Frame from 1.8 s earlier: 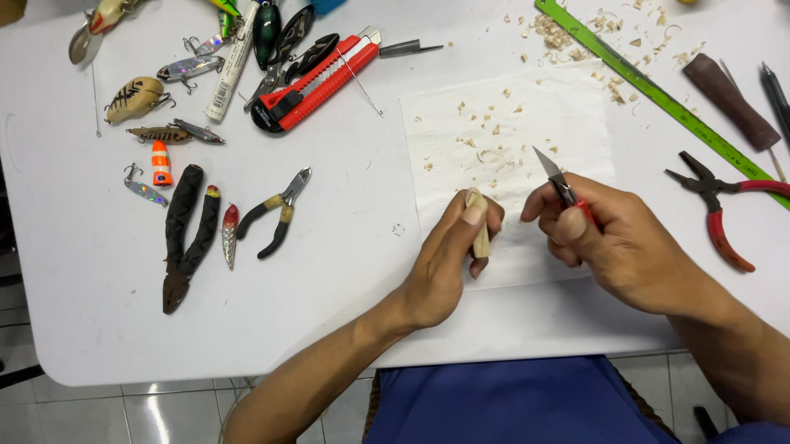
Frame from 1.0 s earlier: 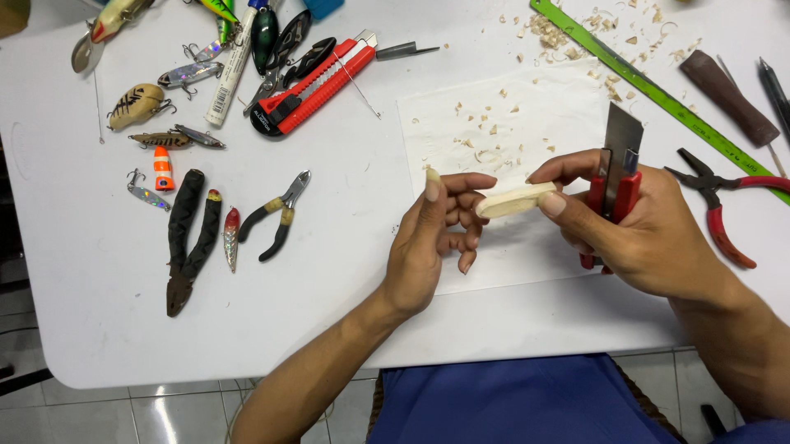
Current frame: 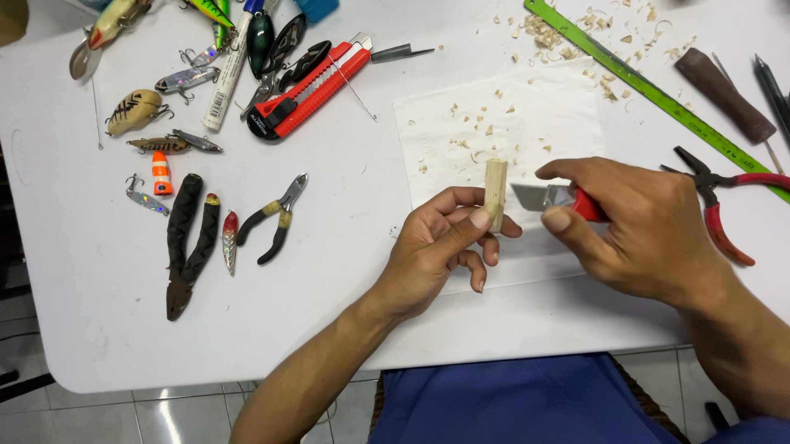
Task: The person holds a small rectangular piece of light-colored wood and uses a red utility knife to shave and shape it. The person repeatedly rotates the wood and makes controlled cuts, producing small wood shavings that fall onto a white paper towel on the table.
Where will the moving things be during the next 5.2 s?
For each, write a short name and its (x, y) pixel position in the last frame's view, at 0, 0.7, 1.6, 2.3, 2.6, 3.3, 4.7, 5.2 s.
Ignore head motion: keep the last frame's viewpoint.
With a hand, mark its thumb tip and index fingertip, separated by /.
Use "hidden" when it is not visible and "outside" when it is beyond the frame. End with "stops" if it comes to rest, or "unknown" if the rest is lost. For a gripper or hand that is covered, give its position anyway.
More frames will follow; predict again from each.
small light-colored wood piece: (494, 195) (499, 200) (497, 211) (498, 211) (500, 210) (503, 212) (501, 217) (500, 221)
red utility knife with extended blade: (590, 203) (582, 212) (574, 216) (577, 217) (578, 215) (584, 206) (583, 219) (586, 223)
left hand: (487, 219)/(499, 207) (499, 235)/(498, 195) (499, 240)/(499, 214) (498, 245)/(499, 197) (498, 243)/(501, 198) (499, 246)/(500, 207) (508, 252)/(505, 168) (507, 260)/(509, 181)
right hand: (549, 213)/(545, 175) (512, 226)/(549, 200) (513, 232)/(552, 216) (509, 231)/(556, 219) (513, 225)/(555, 214) (519, 218)/(569, 209) (520, 234)/(565, 221) (518, 243)/(558, 223)

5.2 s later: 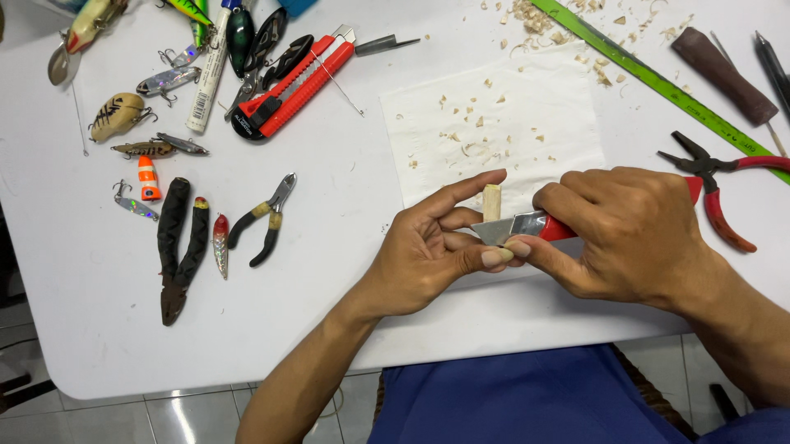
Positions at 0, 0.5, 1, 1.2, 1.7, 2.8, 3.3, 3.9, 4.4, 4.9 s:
small light-colored wood piece: (491, 217) (491, 218) (488, 220) (487, 222) (486, 222) (465, 207) (466, 207) (462, 201) (457, 205) (463, 210)
red utility knife with extended blade: (580, 217) (580, 216) (576, 217) (575, 218) (571, 219) (555, 206) (554, 206) (548, 207) (542, 210) (556, 181)
left hand: (499, 258)/(500, 175) (498, 250)/(504, 186) (502, 257)/(503, 181) (499, 256)/(508, 189) (498, 253)/(507, 194) (480, 226)/(497, 177) (483, 226)/(503, 182) (475, 215)/(490, 216) (474, 208)/(486, 218) (508, 228)/(496, 209)
right hand: (511, 239)/(552, 217) (510, 233)/(563, 218) (509, 232)/(563, 223) (509, 236)/(557, 223) (505, 232)/(564, 228) (503, 221)/(511, 185) (500, 221)/(518, 191) (493, 217)/(521, 196) (490, 217)/(516, 197) (530, 182)/(545, 176)

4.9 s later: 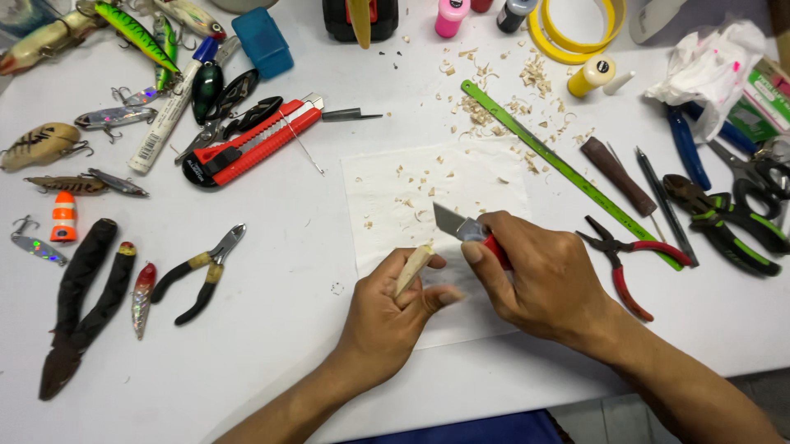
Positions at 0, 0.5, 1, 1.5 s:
red utility knife with extended blade: (496, 248) (506, 251) (496, 273) (490, 276)
left hand: (454, 289)/(443, 270) (436, 272)/(456, 274) (437, 280)/(444, 259) (453, 298)/(450, 272)
right hand: (474, 247)/(487, 243) (482, 253)/(498, 267) (452, 289)/(491, 282) (443, 286)/(489, 281)

